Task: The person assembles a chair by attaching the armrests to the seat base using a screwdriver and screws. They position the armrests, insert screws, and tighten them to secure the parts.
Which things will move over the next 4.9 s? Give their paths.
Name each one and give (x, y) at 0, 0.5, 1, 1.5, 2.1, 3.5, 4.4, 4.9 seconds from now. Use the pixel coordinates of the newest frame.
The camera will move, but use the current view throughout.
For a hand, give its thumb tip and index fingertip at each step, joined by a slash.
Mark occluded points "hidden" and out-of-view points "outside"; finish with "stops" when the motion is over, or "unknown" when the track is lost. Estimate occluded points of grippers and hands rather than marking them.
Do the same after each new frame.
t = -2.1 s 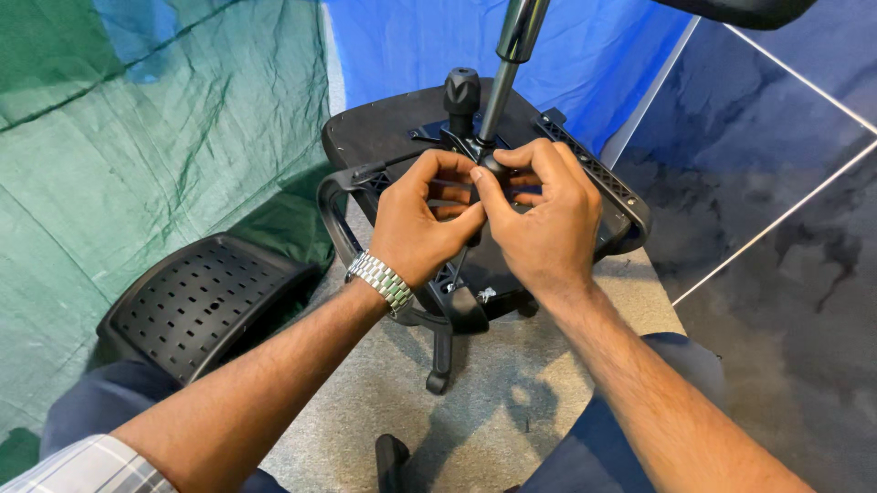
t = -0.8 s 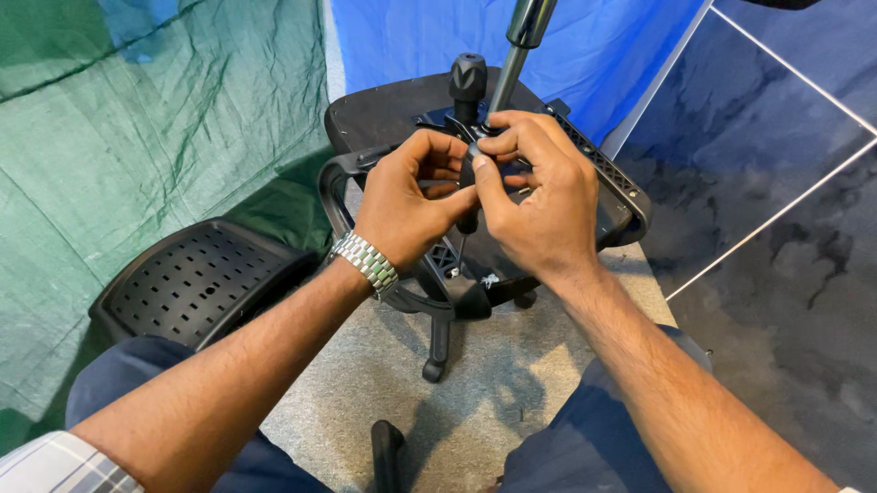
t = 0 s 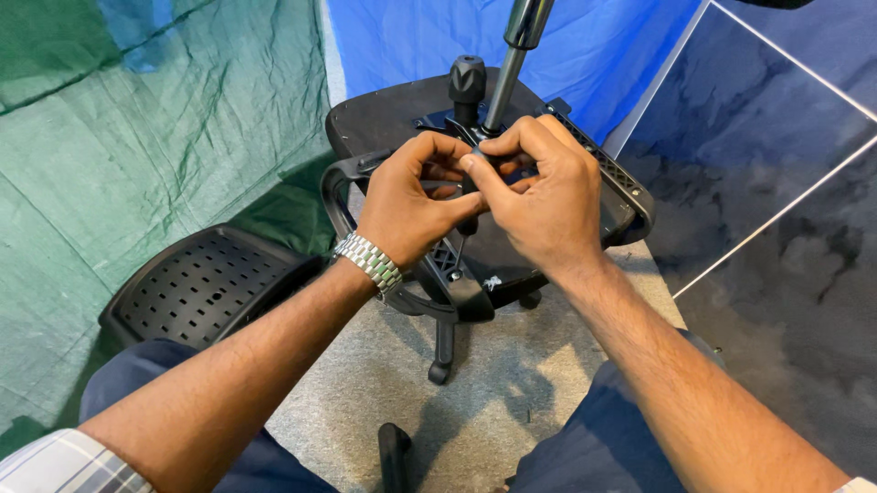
black-handled screwdriver: (469, 216) (472, 219) (475, 213) (470, 211) (474, 210) (473, 189) (463, 211) (461, 214)
left hand: (487, 191)/(466, 162) (488, 186)/(462, 129) (487, 197)/(471, 136) (483, 195)/(469, 164) (486, 179)/(461, 157) (486, 185)/(466, 158) (476, 184)/(450, 149) (480, 189)/(441, 134)
right hand: (470, 156)/(488, 152) (470, 157)/(493, 152) (482, 160)/(482, 144) (483, 158)/(485, 145) (488, 153)/(484, 133) (486, 154)/(489, 148) (456, 158)/(473, 132) (460, 156)/(473, 141)

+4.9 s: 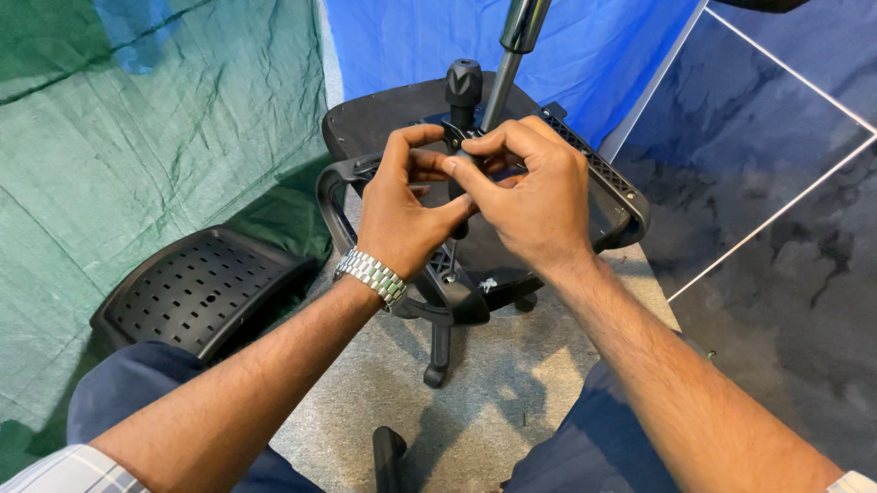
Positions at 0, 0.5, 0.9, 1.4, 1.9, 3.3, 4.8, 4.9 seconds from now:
black-handled screwdriver: (458, 219) (462, 214) (467, 206) (458, 198) (453, 202) (453, 202) (463, 226) (463, 227)
left hand: (476, 194)/(438, 139) (474, 193)/(445, 137) (418, 223)/(405, 211) (429, 256)/(416, 264) (392, 236)/(411, 252) (385, 227)/(406, 241) (476, 195)/(453, 167) (473, 194)/(454, 166)
right hand: (457, 161)/(469, 147) (466, 162)/(461, 134) (466, 153)/(465, 127) (466, 151)/(463, 122) (458, 155)/(452, 129) (458, 160)/(455, 126) (443, 167)/(465, 153) (440, 170)/(468, 157)

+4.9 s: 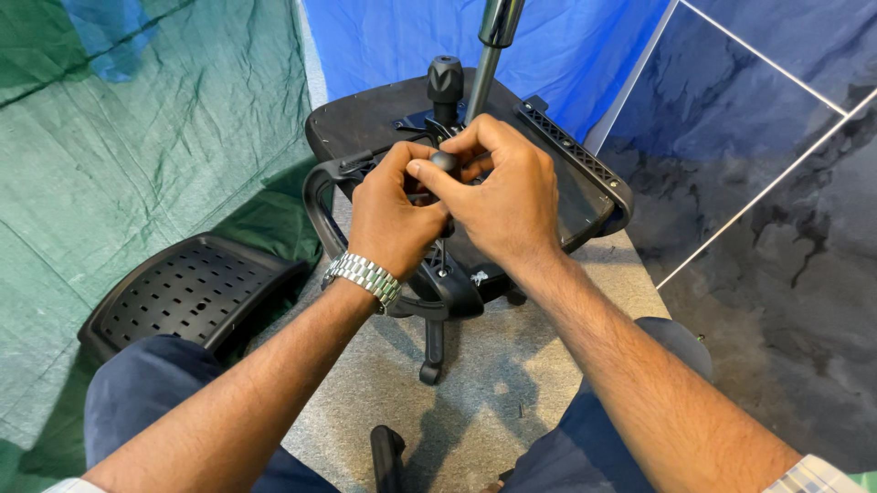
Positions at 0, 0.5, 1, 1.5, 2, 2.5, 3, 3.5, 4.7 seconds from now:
left hand: (456, 190)/(436, 163) (466, 188)/(427, 152) (452, 185)/(437, 154) (454, 186)/(436, 162) (462, 182)/(424, 144) (456, 182)/(441, 148) (456, 189)/(427, 161) (453, 187)/(434, 150) (454, 187)/(428, 166)
right hand: (421, 166)/(448, 153) (436, 160)/(452, 148) (449, 162)/(446, 128) (429, 159)/(459, 134) (434, 159)/(446, 139) (454, 155)/(449, 108) (432, 164)/(458, 152) (443, 160)/(437, 131) (432, 162)/(461, 152)

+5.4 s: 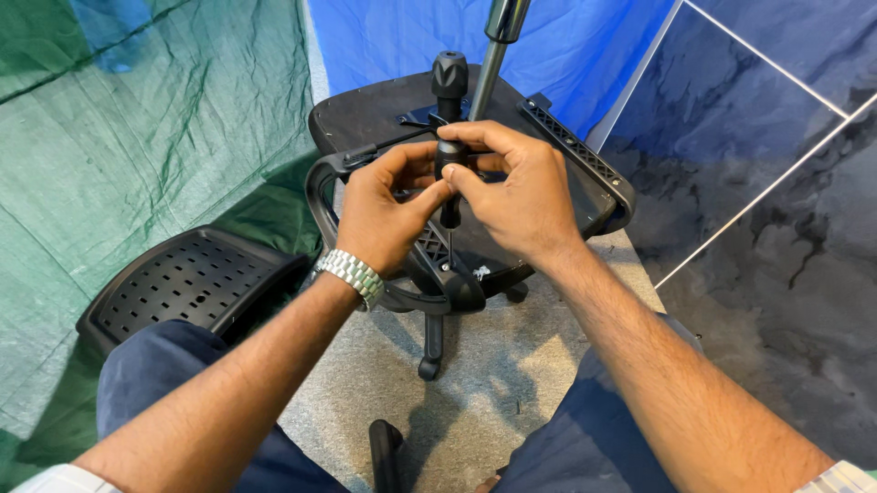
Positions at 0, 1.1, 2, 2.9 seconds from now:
left hand: (452, 180)/(444, 148) (461, 182)/(450, 150) (462, 190)/(440, 125) (466, 192)/(447, 139)
right hand: (449, 168)/(443, 129) (460, 168)/(453, 128) (457, 154)/(451, 128) (459, 160)/(459, 135)

